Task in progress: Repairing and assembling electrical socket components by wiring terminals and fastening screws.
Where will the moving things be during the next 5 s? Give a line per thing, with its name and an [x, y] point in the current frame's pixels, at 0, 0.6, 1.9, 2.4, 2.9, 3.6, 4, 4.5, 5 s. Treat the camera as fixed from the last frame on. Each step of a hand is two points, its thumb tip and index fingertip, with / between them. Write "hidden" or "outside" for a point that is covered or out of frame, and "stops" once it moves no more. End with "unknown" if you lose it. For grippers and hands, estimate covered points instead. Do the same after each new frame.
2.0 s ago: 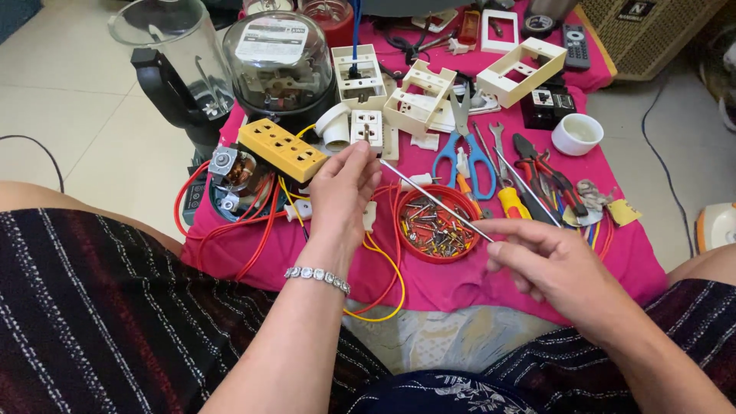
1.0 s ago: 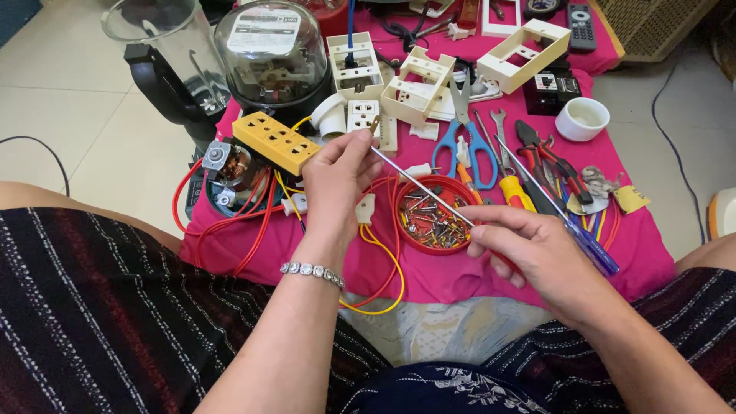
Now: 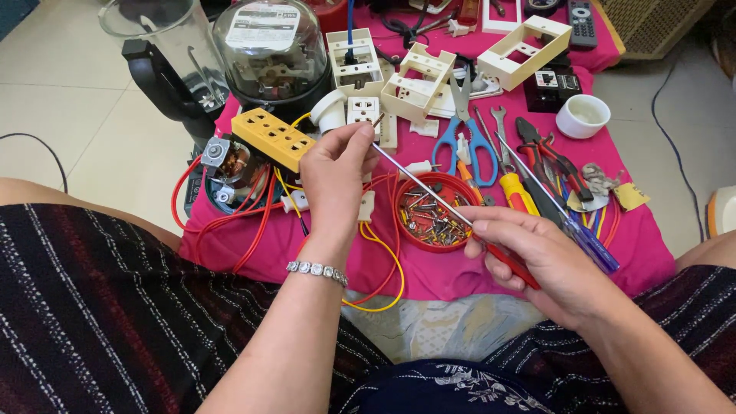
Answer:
red-handled long screwdriver: [455, 214] [457, 214] [455, 219] [457, 218] [462, 214] [471, 229] [472, 230] [440, 212] [455, 208]
small brass terminal pin with screw: [377, 122] [378, 126] [382, 128] [383, 128] [382, 129] [413, 140] [411, 137] [362, 115] [368, 118]
left hand: [365, 131]/[370, 128] [370, 134]/[371, 128] [369, 136]/[375, 132] [372, 135]/[376, 136] [372, 136]/[377, 134] [402, 149]/[407, 144] [400, 145]/[406, 141] [351, 124]/[356, 119] [362, 130]/[363, 124]
right hand: [483, 225]/[454, 215] [481, 226]/[453, 216] [482, 224]/[449, 217] [482, 235]/[456, 219] [466, 234]/[465, 217] [474, 238]/[458, 236] [475, 238]/[462, 230] [473, 222]/[445, 257] [485, 214]/[461, 242]

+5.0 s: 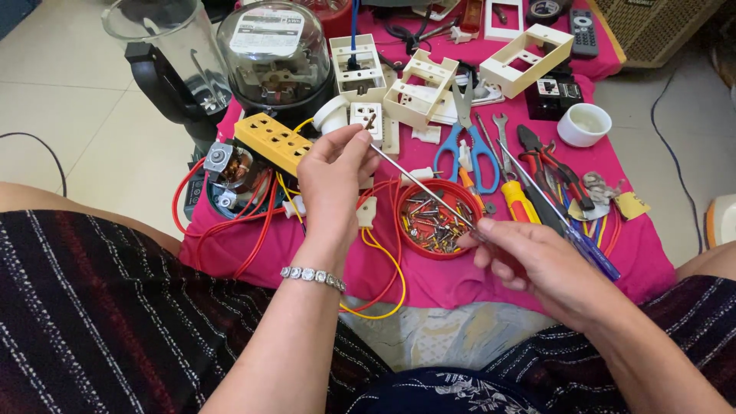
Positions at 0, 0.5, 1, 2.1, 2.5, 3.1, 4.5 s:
red-handled long screwdriver: [455, 215] [459, 208] [462, 207] [463, 203] [466, 204] [464, 200] [467, 209]
small brass terminal pin with screw: [369, 124] [374, 123] [375, 120] [374, 123] [378, 120] [379, 119] [392, 126]
left hand: [363, 137]/[364, 130] [363, 135]/[365, 131] [365, 134]/[367, 129] [367, 134]/[368, 128] [365, 132]/[366, 127] [369, 133]/[370, 126] [372, 131]/[378, 124]
right hand: [486, 221]/[461, 249] [491, 218]/[474, 247] [488, 222]/[484, 248] [488, 229]/[474, 222] [483, 236]/[482, 216] [483, 234]/[481, 212] [480, 247]/[477, 232]

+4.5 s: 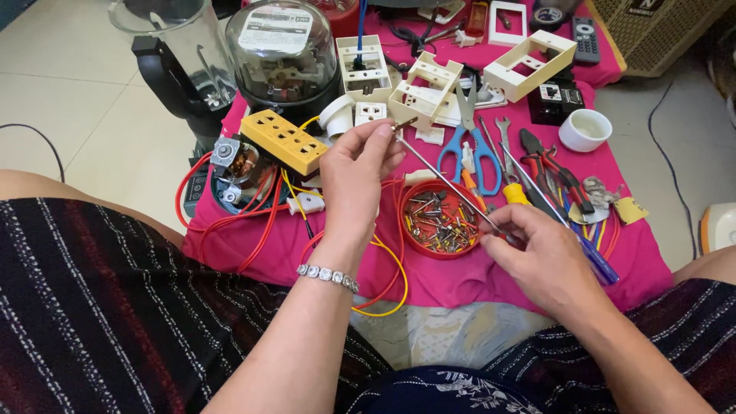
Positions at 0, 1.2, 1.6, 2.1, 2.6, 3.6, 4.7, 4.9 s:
red-handled long screwdriver: [475, 208] [514, 150] [524, 154] [525, 154] [531, 155] [526, 153] [521, 155] [521, 150]
small brass terminal pin with screw: [404, 124] [465, 184] [472, 186] [474, 185] [481, 180] [475, 183] [470, 182] [469, 183]
thin red wire with stripped end: [403, 256] [403, 256] [403, 256] [310, 243] [334, 241] [326, 239] stops
left hand: [384, 129]/[389, 122] [455, 178]/[452, 176] [396, 165]/[397, 163] [405, 188]/[400, 185] [451, 174]/[454, 165] [453, 196]/[459, 186] stops
right hand: [487, 247]/[484, 231] [479, 182]/[480, 179] [480, 180]/[485, 178] [482, 181]/[488, 177] [490, 177]/[494, 173] [485, 180]/[491, 177] [487, 177]/[484, 176] [485, 176]/[483, 175]

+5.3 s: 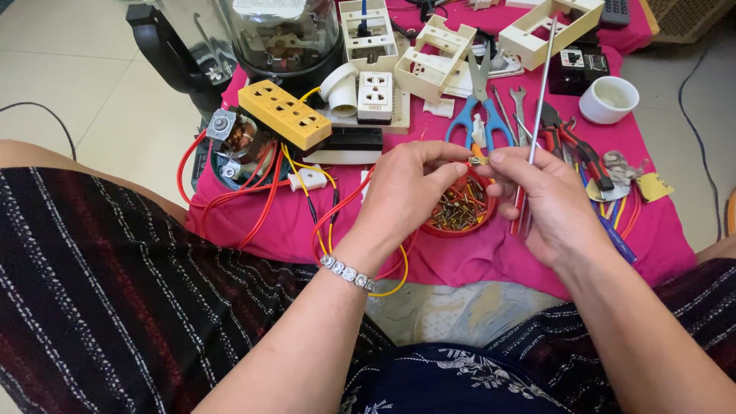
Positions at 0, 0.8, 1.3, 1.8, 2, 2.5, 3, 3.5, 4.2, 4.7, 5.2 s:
red-handled long screwdriver: [536, 129] [539, 125] [533, 118] [527, 115] [526, 113] [526, 113] [521, 157] [507, 217] [502, 216] [497, 221] [503, 216]
small brass terminal pin with screw: [476, 161] [476, 161] [474, 164] [472, 166] [471, 166] [469, 166] [423, 124] [422, 120] stops
left hand: [456, 175]/[468, 158] [456, 175]/[468, 160] [453, 177]/[462, 157] [456, 178]/[465, 160] [458, 179]/[465, 159] [454, 179]/[465, 160] [408, 138]/[415, 129] [403, 137]/[412, 120] [400, 138]/[410, 120] stops
right hand: [495, 154]/[495, 154] [495, 155]/[495, 150] [490, 159]/[493, 153] [485, 164]/[488, 155] [484, 164]/[487, 156] [483, 164]/[486, 155] [523, 203]/[520, 148] [515, 251]/[508, 220] [513, 250]/[501, 220] [527, 224]/[489, 219] [512, 244]/[511, 240]

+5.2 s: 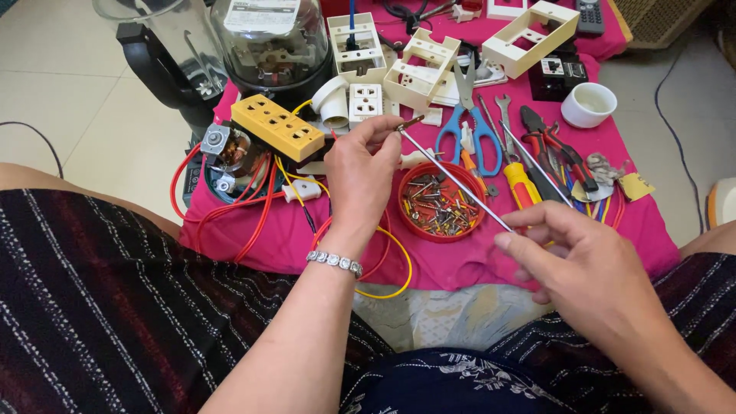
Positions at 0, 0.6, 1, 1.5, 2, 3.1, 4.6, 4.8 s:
thin red wire with stripped end: [320, 231] [319, 231] [318, 232] [317, 233] [320, 233] [318, 232] [386, 250] [387, 250]
right hand: [505, 243]/[503, 240] [520, 227]/[503, 231] [514, 241]/[505, 233] [510, 243]/[508, 235] [507, 243]/[500, 223] [509, 245]/[491, 216] [519, 231]/[493, 236] [523, 220]/[504, 237]

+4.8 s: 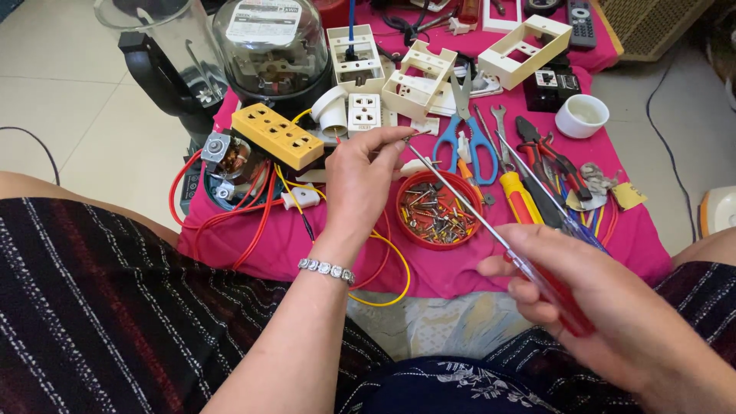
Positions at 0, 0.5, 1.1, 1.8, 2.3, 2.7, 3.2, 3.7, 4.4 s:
red-handled long screwdriver: [497, 236] [494, 231] [490, 227] [490, 226] [488, 225] [486, 228] [480, 229] stops
small brass terminal pin with screw: [416, 135] [415, 131] [412, 129] [410, 126] [412, 123] [407, 123] stops
left hand: [400, 148]/[412, 133] [398, 144]/[409, 129] [395, 144]/[406, 127] [393, 141]/[403, 126] [396, 137]/[405, 124] [391, 133]/[400, 126] stops
right hand: [520, 229]/[501, 245] [524, 230]/[500, 241] [512, 238]/[487, 236] [505, 245]/[483, 239] [513, 235]/[485, 227] [521, 229]/[484, 213] [493, 252]/[479, 202] [503, 247]/[474, 212] [487, 250]/[460, 237]

